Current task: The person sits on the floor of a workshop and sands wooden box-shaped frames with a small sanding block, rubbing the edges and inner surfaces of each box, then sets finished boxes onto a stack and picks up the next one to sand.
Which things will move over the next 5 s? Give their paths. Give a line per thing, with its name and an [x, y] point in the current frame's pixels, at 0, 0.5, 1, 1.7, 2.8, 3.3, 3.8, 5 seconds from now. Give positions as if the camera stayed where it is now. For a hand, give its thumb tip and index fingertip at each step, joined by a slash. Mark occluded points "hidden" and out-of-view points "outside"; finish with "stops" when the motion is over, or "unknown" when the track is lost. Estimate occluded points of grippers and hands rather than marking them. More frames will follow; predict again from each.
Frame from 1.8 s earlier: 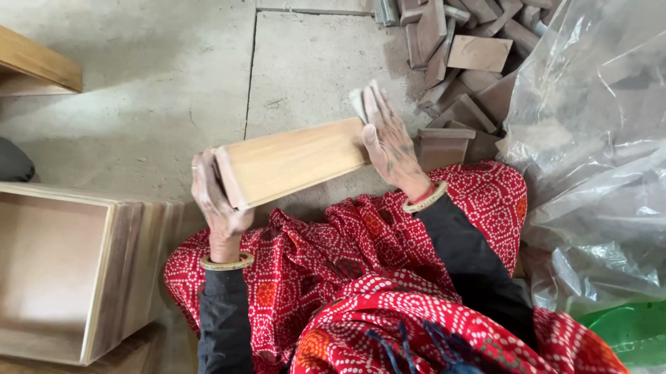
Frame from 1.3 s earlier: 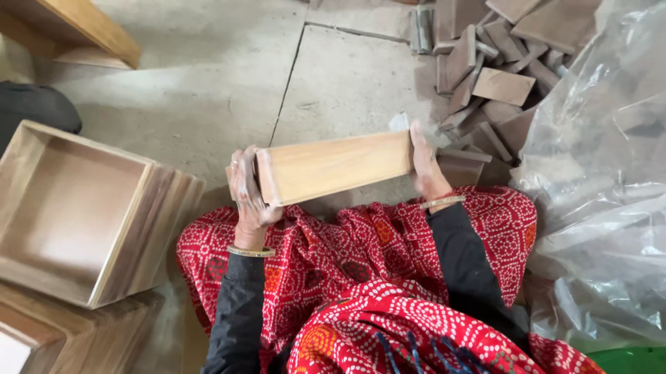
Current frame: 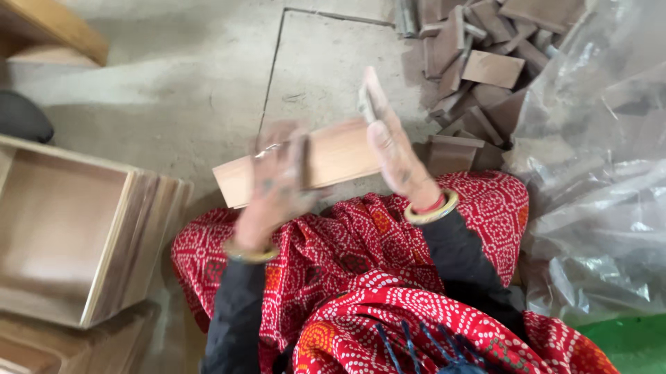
square wooden box: [307, 164] [281, 156] [285, 156] [272, 125] [327, 137] [316, 156] [262, 162] [299, 135]
small white sanding block: [366, 104] [348, 109] [351, 106] [333, 115] [394, 86] [380, 97] [332, 116] [399, 127]
left hand: [327, 189]/[291, 123] [291, 173]/[269, 119] [265, 169]/[226, 121] [255, 128]/[223, 75] [301, 187]/[253, 113] [339, 163]/[343, 119] [259, 183]/[234, 133] [243, 131]/[215, 114]
right hand: [375, 127]/[370, 78] [351, 123]/[346, 78] [347, 114]/[346, 79] [337, 127]/[337, 88] [400, 99]/[392, 71] [382, 111]/[391, 72] [333, 126]/[327, 105] [401, 124]/[398, 125]

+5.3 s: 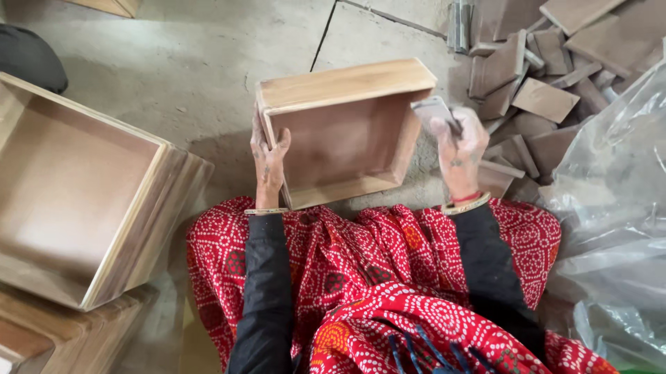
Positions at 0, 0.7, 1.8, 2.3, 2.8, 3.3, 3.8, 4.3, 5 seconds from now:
square wooden box: [341, 135] [360, 132] [344, 136] [330, 122] [321, 124] [320, 134] [321, 132] [324, 137] [329, 117]
small white sanding block: [435, 115] [396, 90] [336, 111] [455, 118] [407, 164] [396, 132] [397, 114] [382, 65] [426, 181]
left hand: [287, 128]/[257, 101] [310, 128]/[277, 95] [299, 140]/[268, 101] [286, 129]/[256, 96] [282, 136]/[259, 120] [277, 159]/[259, 135] [277, 156]/[258, 129] [280, 154]/[262, 133] [329, 169]/[320, 149]
right hand: [434, 122]/[444, 121] [413, 96]/[402, 85] [363, 115]/[355, 106] [451, 118]/[453, 127] [405, 166]/[404, 170] [394, 138]/[399, 133] [386, 115]/[394, 102] [373, 66]/[368, 56] [417, 178]/[418, 181]

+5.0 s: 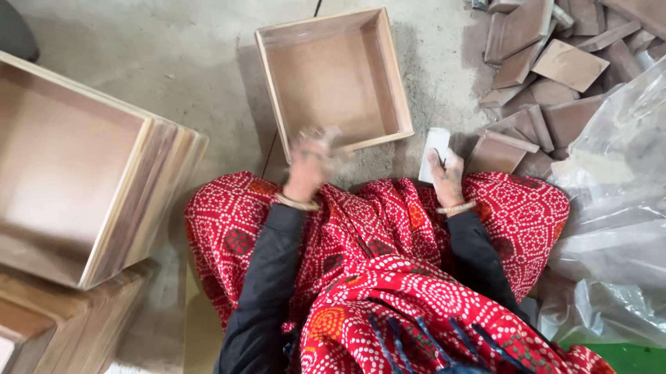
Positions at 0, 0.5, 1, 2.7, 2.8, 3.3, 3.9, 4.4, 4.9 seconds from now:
square wooden box: [333, 83] [331, 84] [370, 93] [344, 90] [340, 90] [330, 82] [327, 84] [327, 96] [325, 105]
small white sanding block: [434, 153] [418, 150] [423, 160] [422, 164] [427, 164] [414, 151] [409, 128] [397, 128] [388, 55]
left hand: [333, 139]/[323, 118] [338, 153]/[336, 138] [347, 107]/[346, 97] [294, 105]/[281, 90] [291, 105]/[271, 88] [323, 130]/[278, 113] [294, 117]/[259, 86] [284, 116]/[257, 93] [285, 118]/[259, 99]
right hand: [425, 150]/[426, 153] [406, 143]/[410, 146] [419, 150]/[414, 148] [414, 167]/[415, 161] [419, 165]/[420, 159] [408, 154]/[412, 146] [427, 143]/[414, 117] [395, 125]/[399, 101] [376, 58]/[386, 46]

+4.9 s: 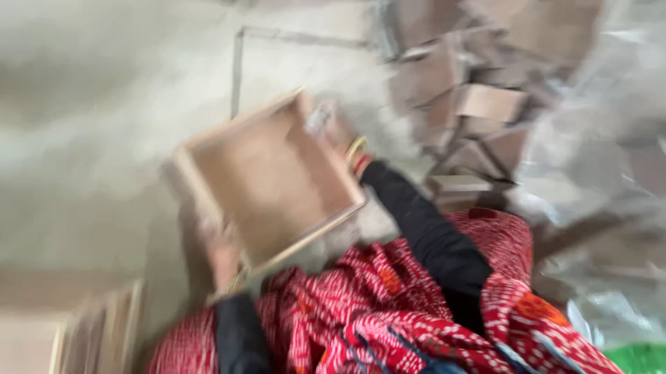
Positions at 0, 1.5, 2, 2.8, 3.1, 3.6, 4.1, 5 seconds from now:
square wooden box: [271, 182] [265, 173] [277, 169] [264, 164] [275, 184] [261, 195] [261, 189] [263, 184]
small white sanding block: [318, 121] [382, 203] [385, 205] [364, 186] [366, 201] [329, 162] [334, 167] [353, 206]
left hand: [233, 209]/[199, 199] [337, 222]/[317, 202] [269, 203]/[258, 190] [217, 195]/[184, 181] [215, 197]/[187, 185] [209, 207]/[184, 198] [212, 202]/[188, 194] [218, 191]/[196, 184]
right hand: [307, 128]/[314, 111] [379, 193]/[383, 187] [391, 190]/[387, 189] [357, 171]/[363, 172] [356, 190]/[370, 186] [328, 172]/[337, 148] [334, 161]/[341, 154] [349, 201]/[354, 185]

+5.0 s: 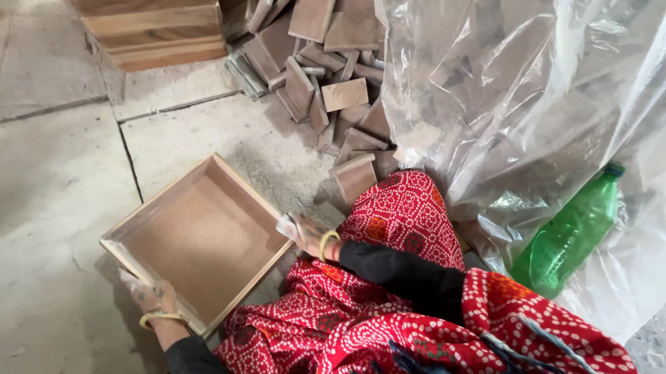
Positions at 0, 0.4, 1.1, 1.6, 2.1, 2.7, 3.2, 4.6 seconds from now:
square wooden box: [200, 245] [205, 254] [197, 235] [191, 239] [170, 219] [195, 234] [205, 240] [166, 225]
small white sanding block: [287, 226] [238, 181] [284, 227] [293, 220] [302, 218] [290, 215] [223, 174] [300, 226]
left hand: [156, 269]/[133, 273] [166, 279]/[137, 286] [194, 266]/[145, 269] [244, 271]/[256, 244] [171, 263]/[114, 283] [166, 270]/[121, 275] [163, 280]/[131, 288] [142, 253]/[106, 256]
right hand: [281, 223]/[282, 208] [233, 185]/[230, 162] [286, 229]/[284, 213] [288, 210]/[288, 208] [292, 205]/[294, 205] [280, 208]/[290, 202] [219, 169]/[212, 155] [285, 216]/[291, 205]

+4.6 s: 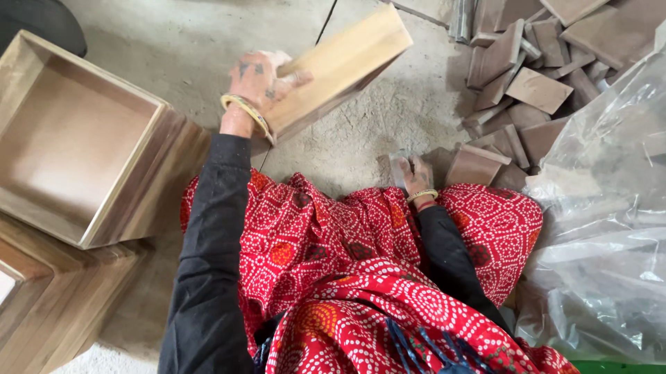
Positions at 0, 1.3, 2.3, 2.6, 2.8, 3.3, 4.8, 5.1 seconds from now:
square wooden box: [328, 75] [311, 80] [326, 109] [324, 111] [322, 112] [321, 116] [326, 119] [323, 127]
small white sanding block: [396, 168] [395, 169] [405, 177] [396, 158] [395, 152] [387, 125] [397, 146] [384, 99]
left hand: [301, 79]/[282, 63] [255, 54]/[225, 21] [286, 108]/[266, 82] [284, 103]/[260, 81] [281, 88]/[254, 64] [279, 94]/[255, 71] [286, 90]/[261, 70] [283, 99]/[263, 79]
right hand: [395, 150]/[403, 149] [396, 152]/[400, 149] [407, 159]/[408, 163] [394, 144]/[400, 150] [392, 141]/[402, 149] [390, 124]/[395, 125] [398, 140]/[401, 141] [379, 107]/[384, 108]

